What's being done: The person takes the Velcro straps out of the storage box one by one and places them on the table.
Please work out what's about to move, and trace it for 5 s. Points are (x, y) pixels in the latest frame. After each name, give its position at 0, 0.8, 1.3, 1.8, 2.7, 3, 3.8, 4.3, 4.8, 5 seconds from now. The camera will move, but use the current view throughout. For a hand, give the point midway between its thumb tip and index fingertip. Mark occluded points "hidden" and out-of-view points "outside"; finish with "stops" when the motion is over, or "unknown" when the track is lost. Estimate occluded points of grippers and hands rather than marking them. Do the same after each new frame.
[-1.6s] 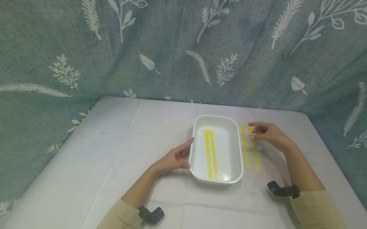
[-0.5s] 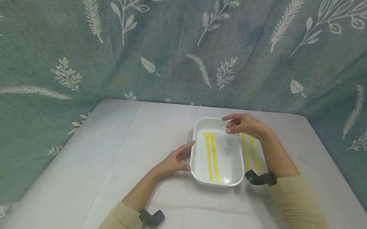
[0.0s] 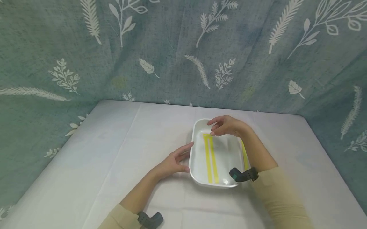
yellow Velcro strap: (208, 158) (208, 158) (203, 157) (201, 156) (197, 152) (196, 148) (201, 141) (202, 138) (206, 130) (207, 127)
right hand: (202, 129) (200, 139) (198, 138) (194, 139) (192, 134) (192, 131) (191, 120) (191, 120) (197, 116) (199, 115)

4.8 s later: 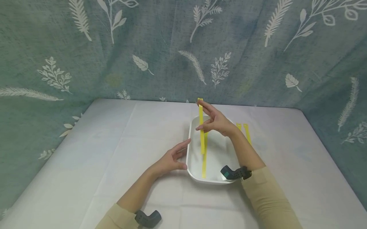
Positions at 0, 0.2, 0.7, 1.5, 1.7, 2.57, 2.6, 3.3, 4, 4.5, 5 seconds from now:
yellow Velcro strap: (202, 127) (203, 124) (213, 119) (235, 118) (242, 120) (263, 130) (264, 131) (265, 145) (260, 147) stops
right hand: (193, 113) (194, 112) (205, 106) (228, 104) (235, 106) (255, 116) (256, 117) (254, 132) (248, 135) (249, 137) (248, 140)

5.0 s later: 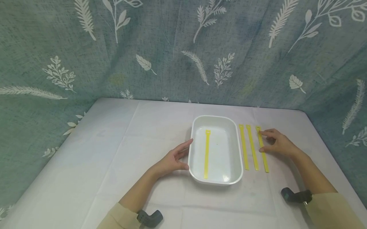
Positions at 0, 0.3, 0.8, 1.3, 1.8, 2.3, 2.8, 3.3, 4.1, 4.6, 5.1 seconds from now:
right hand: (251, 141) (251, 141) (253, 136) (249, 128) (242, 124) (228, 121) (210, 122) (201, 131) (196, 137) (194, 138) (193, 139)

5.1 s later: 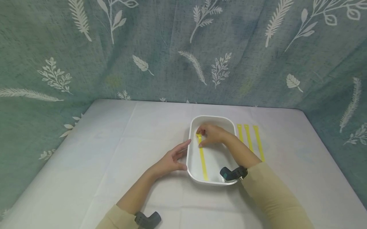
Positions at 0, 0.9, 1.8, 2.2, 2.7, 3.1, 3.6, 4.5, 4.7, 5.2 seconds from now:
yellow Velcro strap: (202, 157) (207, 147) (205, 140) (205, 135) (212, 129) (219, 127) (230, 125) (253, 134) (258, 136) (270, 145)
right hand: (191, 139) (191, 129) (192, 127) (193, 123) (201, 117) (209, 114) (220, 113) (243, 122) (246, 124) (258, 130)

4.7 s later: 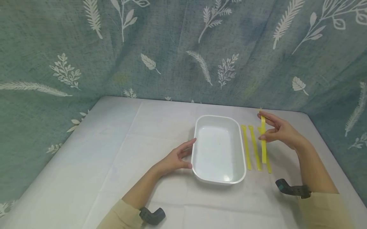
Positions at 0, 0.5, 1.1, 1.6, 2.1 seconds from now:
yellow Velcro strap: (264, 137) (275, 145) (277, 152) stops
right hand: (252, 124) (264, 131) (266, 138) (264, 141) (262, 143)

